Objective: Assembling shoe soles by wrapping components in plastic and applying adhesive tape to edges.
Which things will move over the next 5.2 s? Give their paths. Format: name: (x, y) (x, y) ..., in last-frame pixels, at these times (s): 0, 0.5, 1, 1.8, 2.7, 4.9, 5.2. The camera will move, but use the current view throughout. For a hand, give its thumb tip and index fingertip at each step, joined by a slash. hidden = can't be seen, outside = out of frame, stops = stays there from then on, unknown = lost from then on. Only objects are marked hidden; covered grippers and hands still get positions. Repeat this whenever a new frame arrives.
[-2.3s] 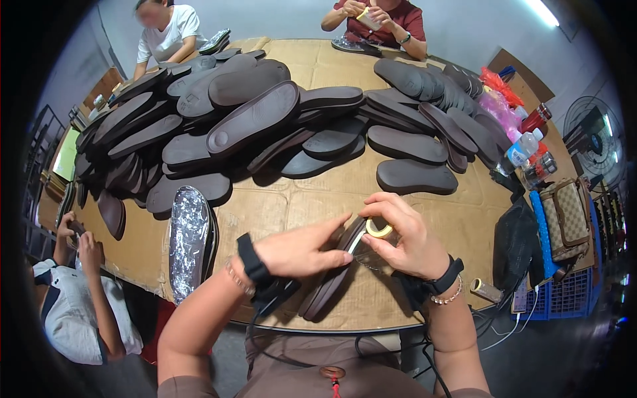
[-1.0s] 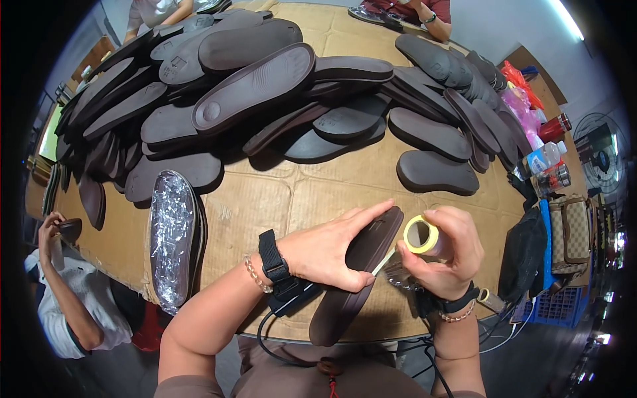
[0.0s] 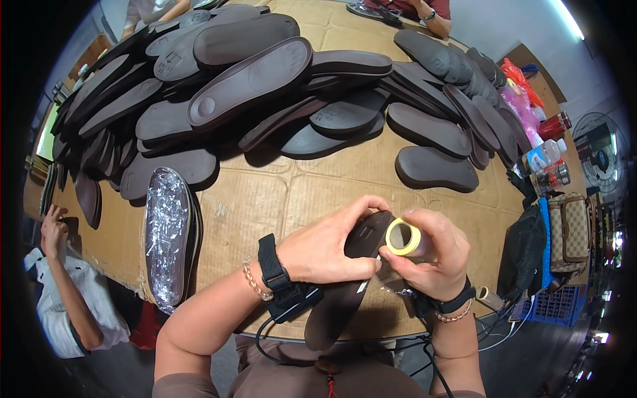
dark brown shoe sole: (346, 282) (348, 280) (347, 281) (346, 287) (349, 287) (350, 269) (355, 276)
roll of plastic film with yellow tape edge: (409, 240) (422, 227) (417, 224) (418, 233) (422, 222) (449, 277) (479, 257)
left hand: (371, 271)/(384, 210) (371, 266)/(382, 210) (375, 262)/(382, 208) (370, 264)/(380, 217) (373, 267)/(381, 216) (368, 297)/(393, 233) (363, 308)/(391, 241)
right hand: (384, 249)/(407, 214) (394, 237)/(422, 202) (389, 230)/(419, 198) (391, 245)/(410, 208) (397, 224)/(424, 196) (401, 312)/(447, 243) (409, 266)/(493, 223)

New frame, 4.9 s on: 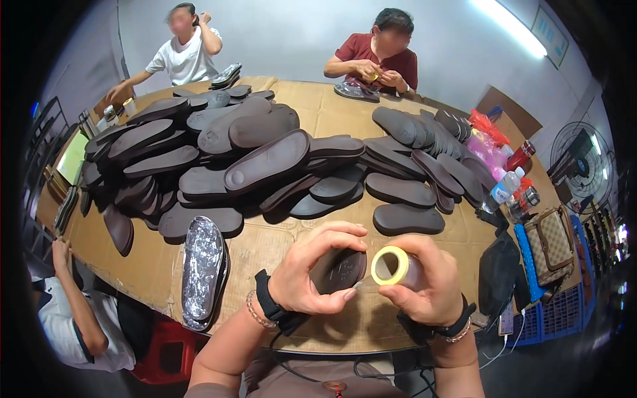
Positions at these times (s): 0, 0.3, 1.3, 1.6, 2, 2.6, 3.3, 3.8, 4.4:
dark brown shoe sole: (338, 274) (342, 278) (342, 293) (335, 306) (334, 304) (335, 304) (318, 295) (344, 261) (345, 258)
roll of plastic film with yellow tape edge: (398, 269) (413, 252) (388, 274) (385, 294) (394, 279) (389, 280) (358, 301) (390, 256) (384, 257)
left hand: (352, 294)/(362, 249) (349, 302)/(361, 254) (357, 311)/(360, 255) (347, 332)/(355, 271) (347, 336)/(353, 271) (349, 332)/(358, 276) (329, 331)/(337, 274) (350, 301)/(361, 245) (351, 306)/(362, 248)
right hand: (371, 294)/(393, 249) (373, 266)/(414, 230) (361, 293)/(379, 256) (366, 313)/(374, 271) (367, 290)/(390, 256) (360, 295)/(383, 262) (337, 315)/(347, 273) (367, 268)/(385, 237) (364, 267)/(384, 238)

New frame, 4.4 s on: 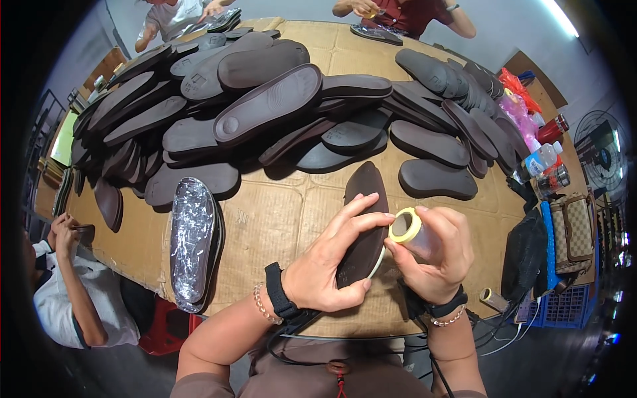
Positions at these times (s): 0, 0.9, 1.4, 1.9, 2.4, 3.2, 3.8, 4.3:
dark brown shoe sole: (364, 229) (357, 211) (357, 209) (358, 209) (357, 208) (361, 214) (359, 216) (357, 229)
roll of plastic film with yellow tape edge: (414, 232) (387, 241) (404, 229) (398, 216) (391, 213) (404, 216) (395, 214) (393, 229)
left hand: (369, 291)/(387, 217) (353, 257)/(375, 198) (352, 259)/(377, 198) (352, 259)/(377, 195) (356, 247)/(372, 194) (357, 257)/(371, 192) (355, 251)/(370, 193) (357, 251)/(368, 191)
right hand: (387, 240)/(418, 208) (375, 257)/(381, 219) (378, 247)/(398, 210) (373, 228)/(400, 197) (366, 221)/(393, 189) (378, 228)/(403, 200) (370, 223)/(397, 197) (381, 235)/(384, 207)

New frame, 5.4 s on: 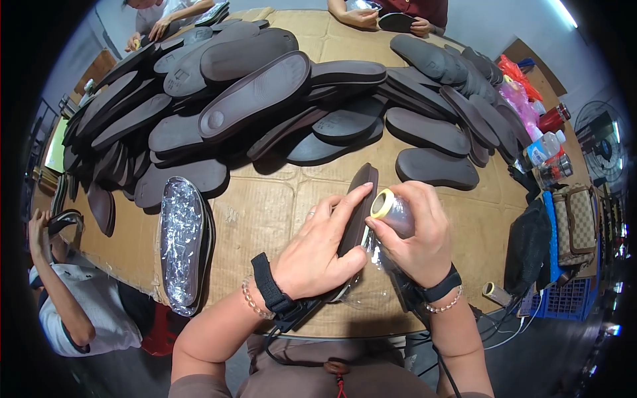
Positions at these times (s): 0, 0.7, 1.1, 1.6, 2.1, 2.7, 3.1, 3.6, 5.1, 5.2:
dark brown shoe sole: (353, 229) (350, 259) (352, 256) (354, 256) (353, 261) (353, 263) (351, 263) (350, 270) (347, 280) (345, 280)
roll of plastic film with yellow tape edge: (392, 212) (385, 236) (401, 246) (400, 224) (398, 228) (410, 206) (403, 207) (397, 214) (408, 233) (402, 222)
left hand: (355, 251)/(363, 187) (364, 263)/(368, 189) (363, 269)/(369, 192) (365, 270)/(370, 190) (366, 252)/(373, 194) (366, 258)/(373, 190) (366, 256)/(372, 190) (372, 234)/(369, 200) (367, 254)/(371, 211) (367, 253)/(370, 211)
right hand: (373, 220)/(395, 189) (375, 245)/(381, 209) (383, 263)/(394, 229) (375, 239)/(401, 208) (375, 240)/(396, 206) (389, 215)/(409, 189) (383, 216)/(403, 188) (377, 224)/(397, 193) (398, 229)/(390, 213) (389, 229)/(391, 207)

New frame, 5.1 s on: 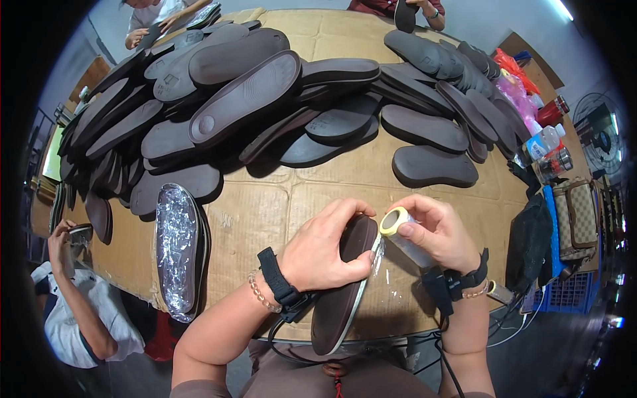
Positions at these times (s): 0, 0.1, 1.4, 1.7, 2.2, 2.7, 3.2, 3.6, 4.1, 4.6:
dark brown shoe sole: (344, 284) (343, 284) (362, 284) (378, 276) (372, 272) (373, 268) (362, 276) (362, 277) (359, 279) (337, 251)
roll of plastic film with yellow tape edge: (406, 234) (400, 223) (419, 209) (463, 267) (482, 237) (470, 220) (439, 249) (462, 271) (444, 249) (395, 266)
left hand: (365, 256)/(367, 212) (364, 256)/(367, 212) (387, 257)/(388, 217) (398, 297)/(420, 210) (383, 299)/(407, 216) (383, 297)/(410, 210) (379, 294)/(402, 244) (378, 298)/(390, 239) (375, 309)/(389, 255) (360, 292)/(364, 238)
right hand: (395, 231)/(387, 214) (386, 231)/(388, 208) (387, 228)/(411, 185) (422, 307)/(456, 222) (427, 250)/(500, 196) (419, 235)/(478, 179) (397, 266)/(441, 204) (415, 298)/(450, 236) (403, 263)/(445, 212) (369, 283)/(391, 238)

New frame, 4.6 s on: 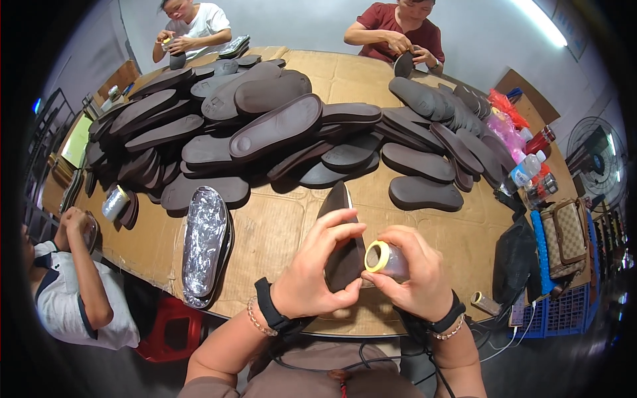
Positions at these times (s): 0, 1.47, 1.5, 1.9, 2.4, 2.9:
dark brown shoe sole: (342, 247) (347, 233) (347, 233) (370, 239) (359, 229) (359, 229)
roll of plastic film with yellow tape edge: (386, 260) (384, 254) (384, 254) (377, 271) (381, 263) (386, 249)
left hand: (359, 282)/(363, 236) (355, 288)/(357, 245) (354, 288)/(357, 245) (354, 297)/(363, 258) (350, 283)/(357, 248) (353, 280)/(361, 242)
right hand: (366, 275)/(383, 237) (363, 266)/(380, 232) (363, 268)/(380, 234) (359, 286)/(371, 254) (365, 277)/(375, 249) (368, 257)/(385, 233)

